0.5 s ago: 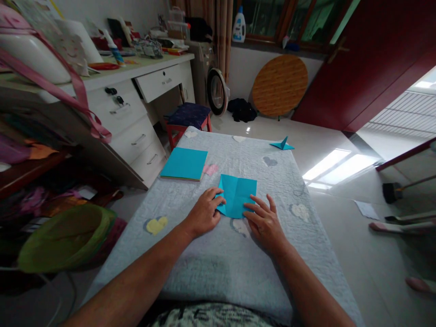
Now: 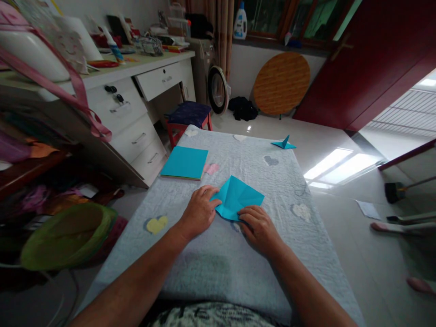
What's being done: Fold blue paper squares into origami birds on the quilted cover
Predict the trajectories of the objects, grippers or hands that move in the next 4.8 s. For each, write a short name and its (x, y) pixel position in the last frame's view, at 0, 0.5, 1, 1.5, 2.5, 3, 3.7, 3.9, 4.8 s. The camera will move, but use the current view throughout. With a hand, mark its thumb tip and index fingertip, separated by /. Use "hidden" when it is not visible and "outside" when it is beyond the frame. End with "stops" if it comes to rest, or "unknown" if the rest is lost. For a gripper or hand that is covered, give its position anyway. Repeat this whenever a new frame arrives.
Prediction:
left hand: (213, 208)/(222, 205) (213, 208)/(217, 209) (216, 208)/(217, 209) (215, 206)/(214, 207) (243, 248)/(242, 215) (243, 247)/(241, 214) (244, 247)/(241, 215) (242, 243)/(242, 215) (213, 205)/(211, 206)
right hand: (239, 222)/(237, 224) (245, 211)/(242, 212) (246, 209)/(247, 203) (249, 208)/(251, 199) (250, 206)/(253, 200) (250, 205)/(254, 200) (247, 211)/(242, 211) (241, 217)/(231, 210) (221, 233)/(219, 211)

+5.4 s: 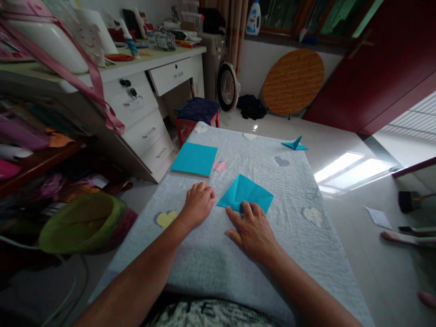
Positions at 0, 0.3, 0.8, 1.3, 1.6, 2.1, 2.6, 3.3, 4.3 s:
left hand: (213, 198)/(213, 200) (223, 202)/(219, 194) (212, 201)/(222, 195) (210, 193)/(217, 191) (211, 193)/(217, 192) (222, 198)/(219, 188) (220, 201)/(224, 184) (226, 217)/(230, 218) (237, 217)/(246, 218)
right hand: (226, 232)/(227, 209) (226, 232)/(226, 209) (226, 230)/(228, 207) (218, 233)/(222, 205) (214, 236)/(218, 205) (224, 232)/(229, 209) (239, 237)/(243, 213) (259, 244)/(260, 221) (253, 222)/(250, 217)

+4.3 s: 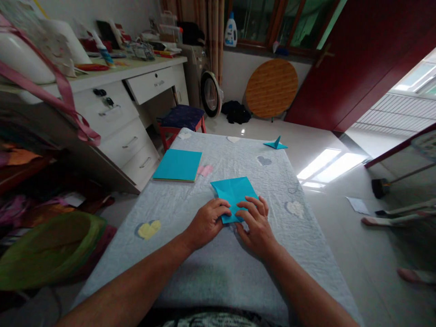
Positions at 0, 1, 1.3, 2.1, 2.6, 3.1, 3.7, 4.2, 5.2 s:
left hand: (223, 218)/(232, 218) (213, 215)/(219, 211) (209, 211)/(213, 212) (213, 210)/(212, 212) (234, 237)/(239, 221) (238, 251)/(239, 221) (239, 249)/(238, 219) (239, 250)/(238, 220) (211, 209)/(209, 210)
right hand: (239, 221)/(235, 217) (239, 223)/(231, 218) (239, 218)/(233, 218) (243, 211)/(247, 199) (244, 210)/(247, 199) (246, 208)/(249, 200) (246, 208)/(250, 200) (246, 208)/(248, 202) (227, 229)/(223, 219)

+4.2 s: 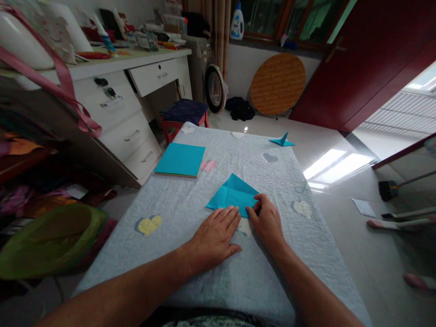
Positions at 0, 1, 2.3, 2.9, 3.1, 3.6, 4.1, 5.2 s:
left hand: (243, 249)/(242, 218) (214, 206)/(212, 207) (210, 208)/(210, 208) (210, 205)/(208, 207) (209, 205)/(208, 207) (207, 205)/(206, 206) (205, 205)/(207, 205) (208, 207)/(209, 207)
right hand: (251, 207)/(253, 200) (231, 227)/(226, 217) (234, 209)/(232, 202) (240, 204)/(240, 207) (240, 204)/(239, 207) (240, 205)/(238, 204) (228, 216)/(224, 210) (216, 233)/(216, 212)

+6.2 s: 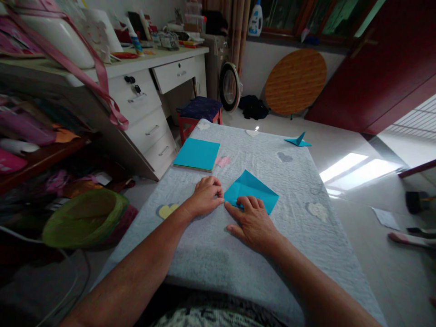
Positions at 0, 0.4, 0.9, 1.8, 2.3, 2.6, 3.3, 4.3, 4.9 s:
left hand: (222, 200)/(221, 200) (218, 197)/(218, 199) (215, 194)/(218, 194) (229, 197)/(222, 188) (225, 199)/(222, 188) (225, 197)/(229, 190) (232, 220)/(235, 207) (229, 220)/(236, 213) (239, 228)/(243, 213)
right hand: (225, 228)/(225, 205) (223, 226)/(223, 203) (222, 227)/(222, 203) (225, 235)/(228, 205) (228, 234)/(231, 206) (230, 235)/(234, 204) (234, 234)/(235, 205) (265, 212)/(265, 204) (248, 223)/(244, 220)

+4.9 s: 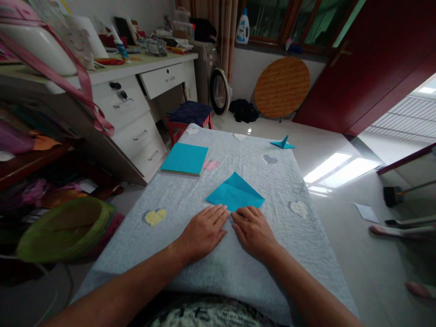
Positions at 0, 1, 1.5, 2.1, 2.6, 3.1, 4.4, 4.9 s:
left hand: (225, 229)/(230, 214) (217, 221)/(218, 211) (225, 213)/(237, 213) (215, 214)/(226, 208) (220, 208)/(221, 212) (222, 212)/(223, 215) (235, 256)/(237, 220) (237, 256)/(233, 217)
right hand: (234, 224)/(231, 221) (243, 211)/(247, 207) (243, 219)/(242, 208) (246, 219)/(240, 219) (246, 218)/(240, 218) (247, 215)/(243, 216) (249, 212)/(249, 198) (249, 210)/(250, 198)

